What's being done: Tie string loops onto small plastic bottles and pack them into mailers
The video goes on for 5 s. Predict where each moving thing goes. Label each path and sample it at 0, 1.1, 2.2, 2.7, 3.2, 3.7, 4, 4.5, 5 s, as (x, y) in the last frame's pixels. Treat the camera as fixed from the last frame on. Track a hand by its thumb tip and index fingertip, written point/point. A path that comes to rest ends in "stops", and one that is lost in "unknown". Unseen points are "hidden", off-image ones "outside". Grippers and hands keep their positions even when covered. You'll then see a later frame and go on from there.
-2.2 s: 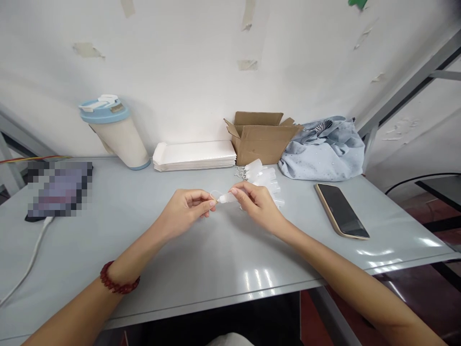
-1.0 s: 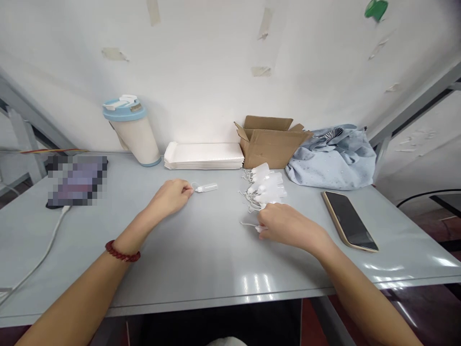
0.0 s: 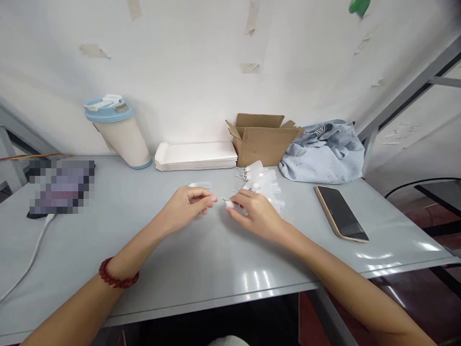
left hand: (218, 198)/(215, 208) (218, 200)/(219, 206) (219, 199)/(217, 210) (222, 206)/(220, 215) (224, 211)/(223, 217) (223, 208)/(219, 217) (223, 208)/(220, 217) (222, 210)/(221, 214) (221, 214)/(219, 221)
right hand: (230, 208)/(232, 209) (228, 204)/(229, 209) (228, 207)/(230, 210) (227, 212)/(233, 216) (226, 212)/(232, 218) (225, 212)/(236, 219) (224, 212)/(231, 218) (225, 212)/(233, 219) (224, 217)/(230, 221)

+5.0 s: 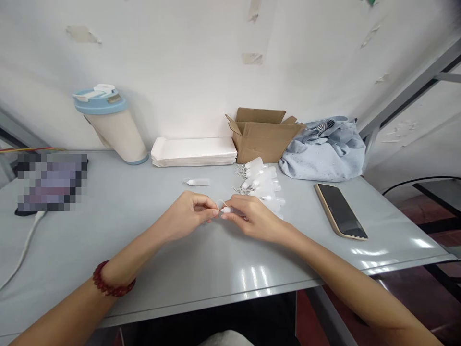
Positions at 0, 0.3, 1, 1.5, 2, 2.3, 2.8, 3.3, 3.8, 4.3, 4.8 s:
small translucent plastic bottle with string: (228, 210) (226, 214) (201, 187) (202, 182) stops
small translucent plastic bottle with string: hidden hidden (257, 194) (259, 194) (244, 194) (236, 199) (235, 215) (231, 200) (229, 203) stops
left hand: (221, 212)/(219, 219) (218, 215)/(215, 226) (185, 192)/(184, 198) (187, 189)/(185, 196) (208, 193)/(207, 192) (217, 203)/(219, 205) (218, 195)/(217, 205) (218, 194)/(212, 202) (220, 196)/(217, 208) stops
right hand: (223, 215)/(229, 219) (221, 221)/(226, 220) (256, 195)/(254, 194) (261, 196)/(258, 194) (241, 197)/(241, 192) (235, 201)/(234, 197) (229, 199)/(227, 209) (228, 203)/(234, 214) (227, 205)/(226, 215) stops

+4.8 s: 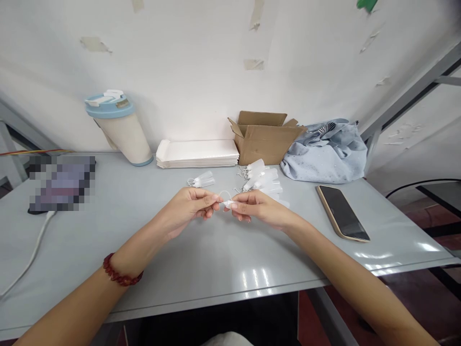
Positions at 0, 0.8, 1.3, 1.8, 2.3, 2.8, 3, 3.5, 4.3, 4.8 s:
right hand: (229, 205)/(228, 217) (226, 206)/(241, 218) (228, 202)/(239, 215) (227, 203)/(239, 216) (225, 206)/(238, 218) (226, 204)/(237, 216) (227, 204)/(237, 216) (227, 205)/(237, 216) (227, 210)/(230, 219) (227, 207)/(230, 218)

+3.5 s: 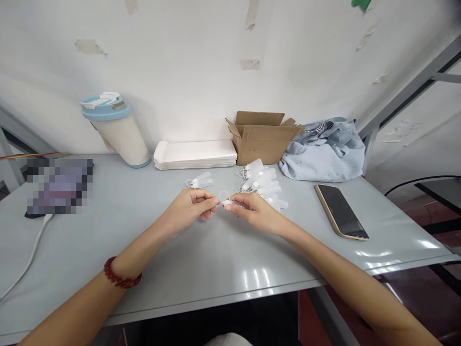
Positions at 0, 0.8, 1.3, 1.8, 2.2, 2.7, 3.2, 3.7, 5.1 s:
small translucent plastic bottle with string: (228, 203) (229, 206) (229, 205) (219, 194) (205, 187) stops
small translucent plastic bottle with string: hidden hidden hidden hidden (248, 185) (248, 189) (245, 187) (236, 192) (231, 196)
left hand: (221, 199)/(218, 209) (223, 205)/(218, 216) (221, 202)/(217, 212) (210, 198)/(204, 206) (192, 192)/(187, 201) (193, 190)/(183, 201) (206, 191)/(196, 203) (219, 194)/(217, 197) (218, 196)/(215, 207)
right hand: (225, 206)/(235, 217) (225, 210)/(229, 220) (225, 208)/(228, 218) (240, 189)/(239, 185) (258, 184)/(248, 182) (253, 190)/(243, 186) (248, 188)/(241, 185) (238, 193)/(232, 192) (235, 200)/(229, 197)

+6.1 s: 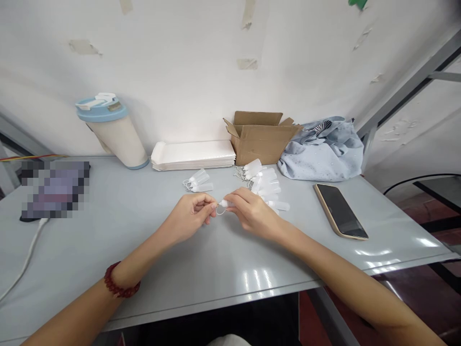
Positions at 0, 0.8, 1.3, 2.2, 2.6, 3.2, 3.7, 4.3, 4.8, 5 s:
small translucent plastic bottle with string: (227, 203) (227, 202) (226, 204) (206, 190) (196, 186) stops
small translucent plastic bottle with string: hidden hidden hidden hidden (254, 192) (248, 190) (237, 190) (231, 196) stops
left hand: (219, 204)/(217, 213) (225, 210)/(222, 206) (221, 206)/(218, 214) (194, 196)/(192, 203) (181, 190)/(179, 198) (189, 188)/(187, 187) (216, 198)/(216, 193) (216, 197)/(216, 205) stops
right hand: (231, 206)/(225, 206) (230, 206)/(225, 203) (231, 207)/(223, 207) (254, 187)/(244, 183) (266, 189)/(248, 186) (261, 190)/(246, 188) (241, 196)/(234, 191) (236, 200)/(230, 197) stops

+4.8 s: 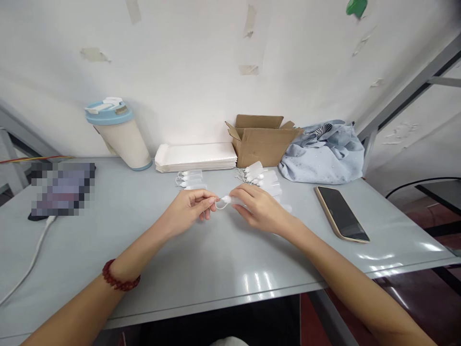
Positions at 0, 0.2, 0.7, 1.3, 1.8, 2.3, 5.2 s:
left hand: (219, 198)/(219, 207) (219, 199)/(218, 209) (219, 200)/(218, 209) (221, 206)/(219, 217) stops
right hand: (237, 204)/(231, 200) (237, 203)/(231, 201) (237, 202)/(229, 200) (242, 203)/(226, 205) (243, 200)/(226, 203) (241, 203)/(225, 205) (267, 236)/(278, 235)

